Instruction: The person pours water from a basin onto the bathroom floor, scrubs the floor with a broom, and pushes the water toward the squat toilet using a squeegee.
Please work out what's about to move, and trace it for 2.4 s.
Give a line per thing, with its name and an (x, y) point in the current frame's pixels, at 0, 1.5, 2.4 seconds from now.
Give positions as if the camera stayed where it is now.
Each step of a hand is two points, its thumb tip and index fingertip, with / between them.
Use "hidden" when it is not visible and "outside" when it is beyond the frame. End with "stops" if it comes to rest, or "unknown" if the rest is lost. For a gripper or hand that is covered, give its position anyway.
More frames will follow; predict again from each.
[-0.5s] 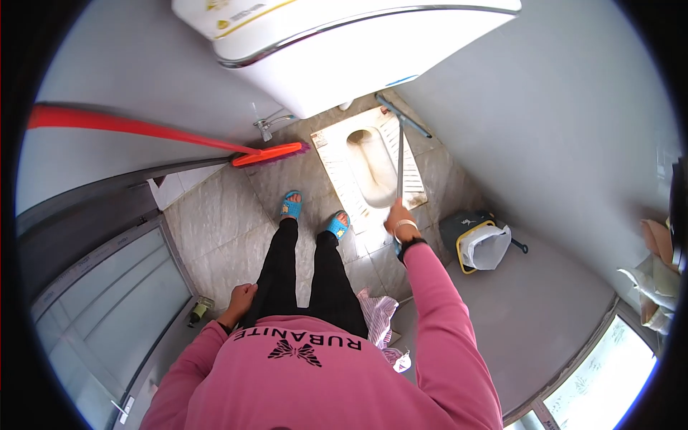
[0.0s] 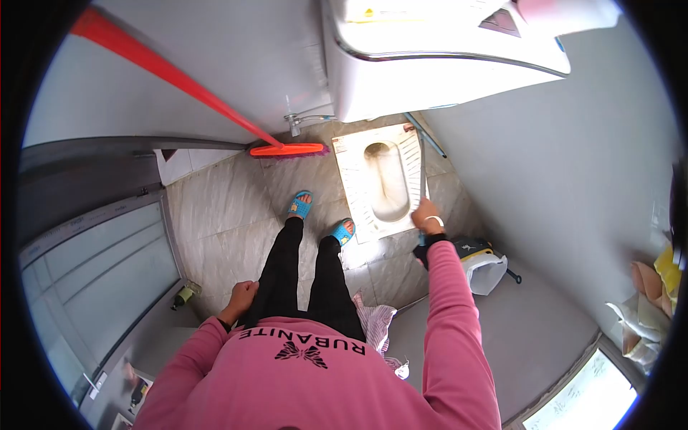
long-handled floor squeegee: (423, 168) (380, 183) (393, 215)
right hand: (417, 210)/(421, 202) (402, 248)/(404, 229) (412, 284)/(417, 261)

